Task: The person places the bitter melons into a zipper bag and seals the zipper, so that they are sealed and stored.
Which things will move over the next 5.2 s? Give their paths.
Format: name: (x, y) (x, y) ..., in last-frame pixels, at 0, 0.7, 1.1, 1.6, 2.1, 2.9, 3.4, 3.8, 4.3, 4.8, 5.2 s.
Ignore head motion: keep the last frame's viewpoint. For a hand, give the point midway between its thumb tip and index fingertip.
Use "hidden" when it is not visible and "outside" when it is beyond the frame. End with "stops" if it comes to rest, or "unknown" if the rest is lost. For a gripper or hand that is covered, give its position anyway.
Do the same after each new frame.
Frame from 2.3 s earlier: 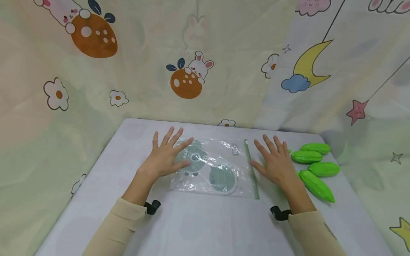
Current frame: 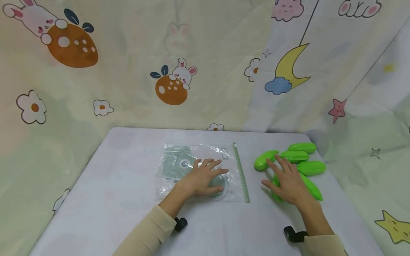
left hand: (227, 181) (239, 183) (242, 184) (247, 188) (246, 188) (243, 188) (240, 185) (238, 184) (236, 181) (233, 181) (231, 181)
right hand: (267, 172) (272, 171) (273, 172) (275, 173) (271, 172) (266, 174) (265, 171) (263, 172) (258, 173) (252, 171) (246, 172)

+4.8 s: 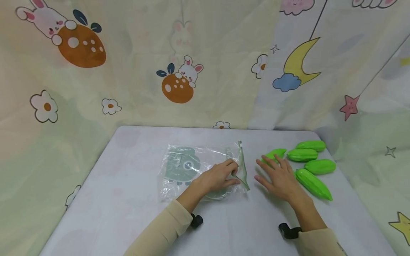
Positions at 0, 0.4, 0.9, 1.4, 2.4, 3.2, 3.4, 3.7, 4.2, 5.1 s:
left hand: (240, 180) (238, 180) (237, 180) (235, 180) (232, 183) (231, 184) (233, 186) (228, 188) (224, 189) (221, 180)
right hand: (259, 170) (252, 170) (250, 173) (248, 174) (241, 173) (240, 175) stops

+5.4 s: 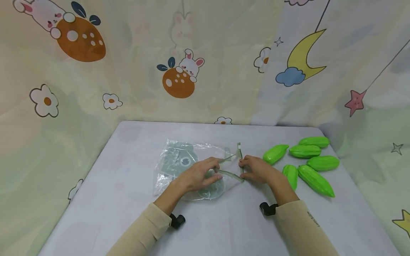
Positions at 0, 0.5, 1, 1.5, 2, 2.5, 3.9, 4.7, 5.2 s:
long green bitter melon: (316, 181) (316, 181) (316, 181) (316, 181) (316, 181) hidden (311, 177) (313, 181) (314, 172)
right hand: (241, 172) (241, 172) (241, 172) (241, 168) (253, 165) (276, 164) (304, 176) (307, 183) (312, 172)

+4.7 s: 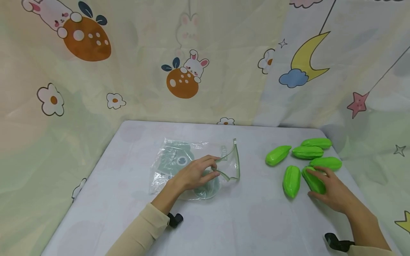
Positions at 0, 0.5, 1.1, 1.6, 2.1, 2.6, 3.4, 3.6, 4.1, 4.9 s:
long green bitter melon: (316, 181) (317, 173) (299, 160) (278, 152) (263, 150) (250, 154) (241, 158) (239, 159) (238, 159) (232, 157)
right hand: (310, 183) (315, 172) (297, 160) (278, 152) (264, 150) (251, 154) (241, 159) stops

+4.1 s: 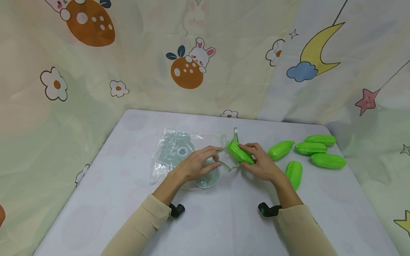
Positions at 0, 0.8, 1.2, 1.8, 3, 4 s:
long green bitter melon: (241, 153) (235, 150) (232, 150) (228, 151) (225, 153) (225, 153)
right hand: (242, 155) (242, 153) (240, 152) (240, 154) (273, 159) (290, 164)

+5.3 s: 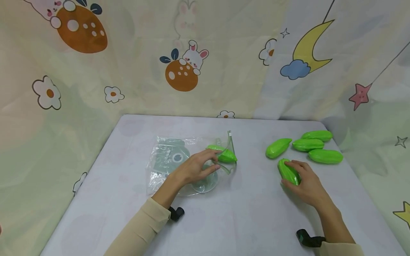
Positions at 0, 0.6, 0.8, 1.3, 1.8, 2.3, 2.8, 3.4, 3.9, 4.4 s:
green bitter melon: (289, 172) (289, 165) (285, 162) (267, 155) (251, 154) (244, 157) (244, 157) (237, 157) (235, 157) (233, 157)
right hand: (287, 173) (288, 165) (284, 162) (267, 155) (249, 155) (246, 159) (247, 160) (243, 162) (242, 161) (240, 161)

